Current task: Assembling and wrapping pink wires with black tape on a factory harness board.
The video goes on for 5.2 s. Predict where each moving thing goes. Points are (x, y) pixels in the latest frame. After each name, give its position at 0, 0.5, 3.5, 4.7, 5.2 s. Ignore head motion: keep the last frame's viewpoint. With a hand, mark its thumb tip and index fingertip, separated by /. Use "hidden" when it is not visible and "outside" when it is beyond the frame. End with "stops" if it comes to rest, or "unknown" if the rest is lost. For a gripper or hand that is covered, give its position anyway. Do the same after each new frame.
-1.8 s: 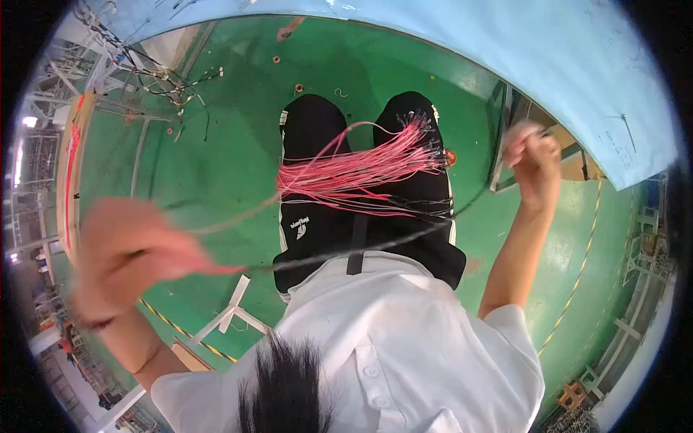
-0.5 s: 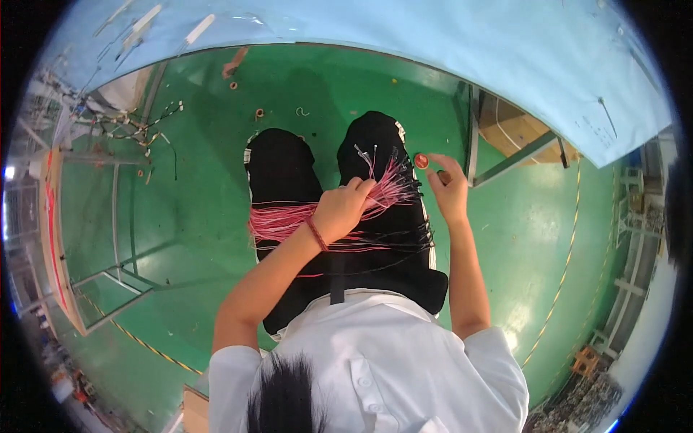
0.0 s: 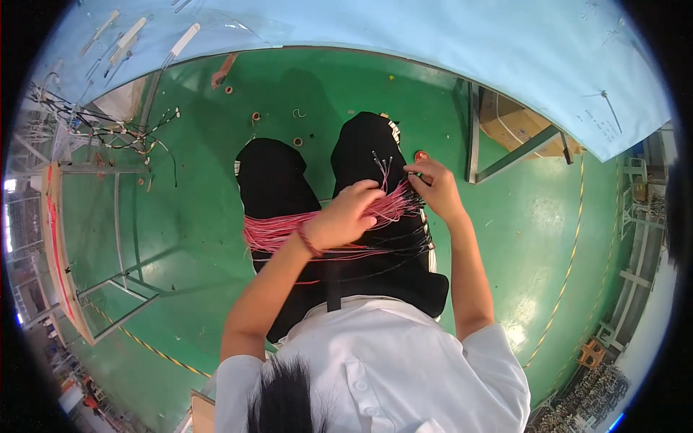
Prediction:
black tape roll: (427, 179) (422, 190) hidden (403, 38) (419, 12)
pink wire set with black connector: hidden hidden hidden (352, 101) (336, 80)
left hand: (369, 208)/(378, 188) (359, 201)/(375, 203) (60, 167)/(63, 151) (345, 24)/(348, 29) (349, 4)/(357, 11)
right hand: (413, 179)/(410, 169) (413, 187)/(411, 180) (428, 134)/(428, 126) (369, 32)/(370, 34) (385, 7)/(384, 5)

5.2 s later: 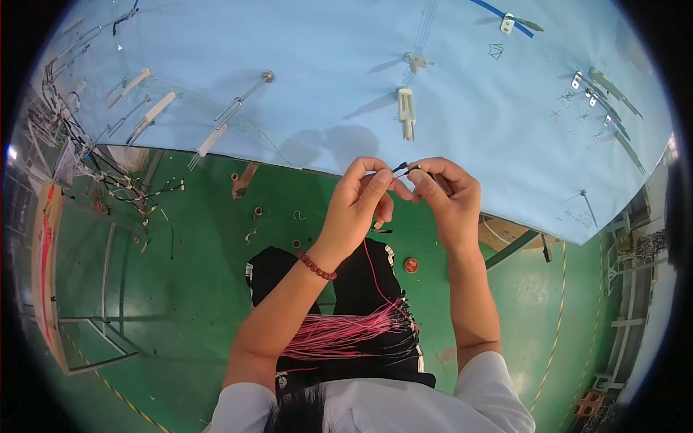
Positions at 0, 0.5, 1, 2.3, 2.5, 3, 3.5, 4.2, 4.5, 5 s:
black tape roll: (441, 184) (445, 176) (451, 147) (432, 167) (411, 157) (403, 159) (394, 168) (380, 183) (371, 176) (391, 183)
pink wire set with black connector: (366, 244) (368, 238) (368, 210) (385, 220) (382, 224) (375, 228) (390, 180) (369, 209) stops
left hand: (386, 173)/(389, 175) (402, 174)/(406, 180) (406, 156)/(410, 166) (396, 145)/(402, 154) (396, 148)/(399, 142) (391, 162)/(392, 150) (387, 175)/(394, 173) (369, 203)/(372, 198) (377, 219)/(383, 212) (367, 222)/(376, 219)
right hand: (414, 177)/(413, 172) (420, 174)/(422, 164) (422, 152)/(419, 144) (431, 146)/(425, 156) (416, 145)/(405, 145) (405, 165)/(403, 146) (401, 171)/(401, 160) (370, 189)/(379, 190) (401, 169)/(388, 171) (395, 188)/(375, 185)

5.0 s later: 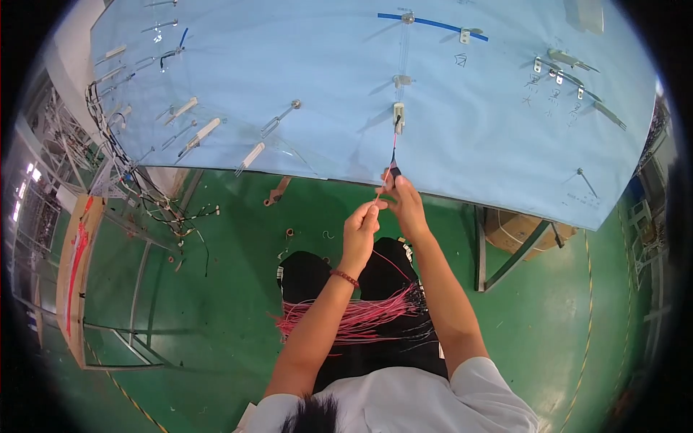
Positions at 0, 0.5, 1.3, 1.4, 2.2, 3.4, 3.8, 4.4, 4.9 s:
black tape roll: (393, 176) (395, 179) (386, 188) (381, 186) (369, 208) (382, 221) (371, 240) (381, 243) (381, 246)
pink wire set with black connector: (378, 198) (383, 203) (389, 212) (388, 211) (381, 194) (380, 211) (374, 220) (382, 222) (380, 224)
left hand: (376, 207)/(384, 207) (382, 214)/(390, 214) (389, 225)/(395, 223) (385, 225)/(393, 223) (376, 230)/(380, 226) (374, 253)/(383, 253) (366, 253)/(370, 249) (371, 266)/(378, 263) (373, 273)/(380, 271)
right hand: (396, 179)/(381, 180) (400, 164)/(391, 166) (395, 183)/(397, 179) (391, 185)/(391, 183) (373, 215)/(383, 204) (395, 204)/(381, 210) (365, 248)/(372, 242) (384, 241)/(379, 247) (390, 233)/(384, 233)

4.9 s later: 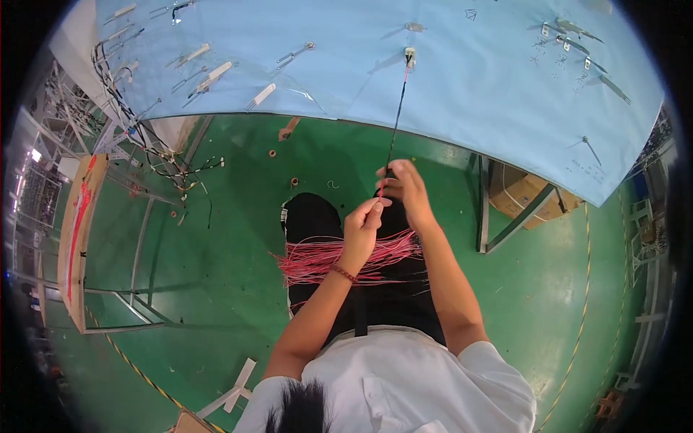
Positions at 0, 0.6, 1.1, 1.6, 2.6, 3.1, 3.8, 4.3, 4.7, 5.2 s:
black tape roll: (390, 175) (378, 190) (391, 209) (369, 207) (374, 210) (401, 150) (437, 66) (475, 202) (481, 278) (456, 268)
pink wire set with black connector: (390, 155) (389, 160) (390, 165) (387, 163) (387, 164) (389, 149) (381, 135) (212, 184) (367, 302) (374, 298)
left hand: (381, 203)/(388, 203) (377, 213)/(380, 208) (375, 224)/(379, 220) (375, 223)/(383, 222) (369, 224)/(379, 231) (366, 222)/(368, 224) (350, 204)/(357, 202) (177, 149)/(181, 143) (280, 331)/(282, 325) (365, 269)/(366, 263)
right hand: (400, 162)/(394, 163) (381, 190)/(387, 180) (385, 204)/(390, 206) (386, 197)/(376, 199) (384, 207)/(372, 203) (377, 209)/(373, 216) (421, 57)/(419, 60) (492, 54)/(482, 50) (474, 274)/(472, 272) (408, 260)/(405, 254)

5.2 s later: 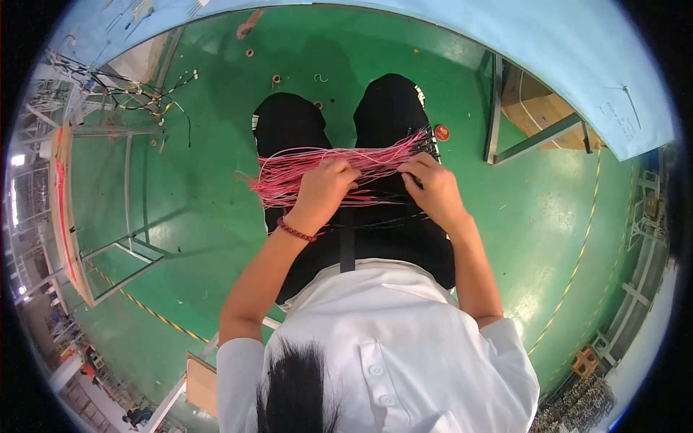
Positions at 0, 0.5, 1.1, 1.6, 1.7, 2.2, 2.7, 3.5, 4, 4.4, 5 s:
black tape roll: (466, 193) (430, 175) (412, 188) (447, 177) (445, 177) (447, 176) (481, 118) hidden hidden hidden outside
pink wire set with black connector: hidden hidden (383, 175) (405, 171) (409, 172) (413, 168) (428, 140) outside outside outside outside
left hand: (353, 186)/(355, 179) (365, 171)/(365, 172) (375, 178)/(375, 180) (399, 181)/(397, 167) (404, 180)/(402, 166) (411, 172)/(409, 164) (424, 126)/(421, 131) outside outside outside outside
right hand: (408, 178)/(403, 171) (423, 171)/(420, 163) (396, 186)/(397, 173) (431, 173)/(431, 168) (430, 172)/(430, 166) (430, 170)/(431, 157) (445, 124)/(443, 86) outside outside outside outside

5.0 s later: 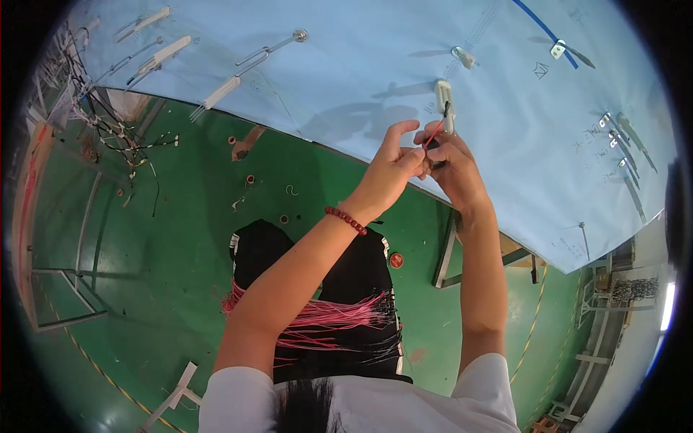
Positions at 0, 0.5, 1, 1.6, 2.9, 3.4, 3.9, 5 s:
black tape roll: (435, 158) (433, 149) (412, 152) (429, 166) (422, 181) (411, 173) (416, 191) (382, 235)
pink wire set with black connector: (429, 142) (430, 137) (433, 133) (409, 162) (403, 196) (390, 201) (393, 211) (387, 200)
left hand: (424, 148)/(421, 127) (420, 151)/(427, 139) (419, 161)/(427, 163) (400, 174)/(400, 185) (394, 210)/(398, 215) (385, 217)/(392, 222) (389, 230)/(394, 232) (364, 246)/(367, 245)
right hand: (437, 141)/(427, 131) (434, 155)/(437, 130) (441, 156)/(444, 151) (425, 172)/(420, 174) (433, 166)/(435, 158) (418, 173)/(404, 173) (425, 182)/(429, 171) (381, 239)/(387, 231)

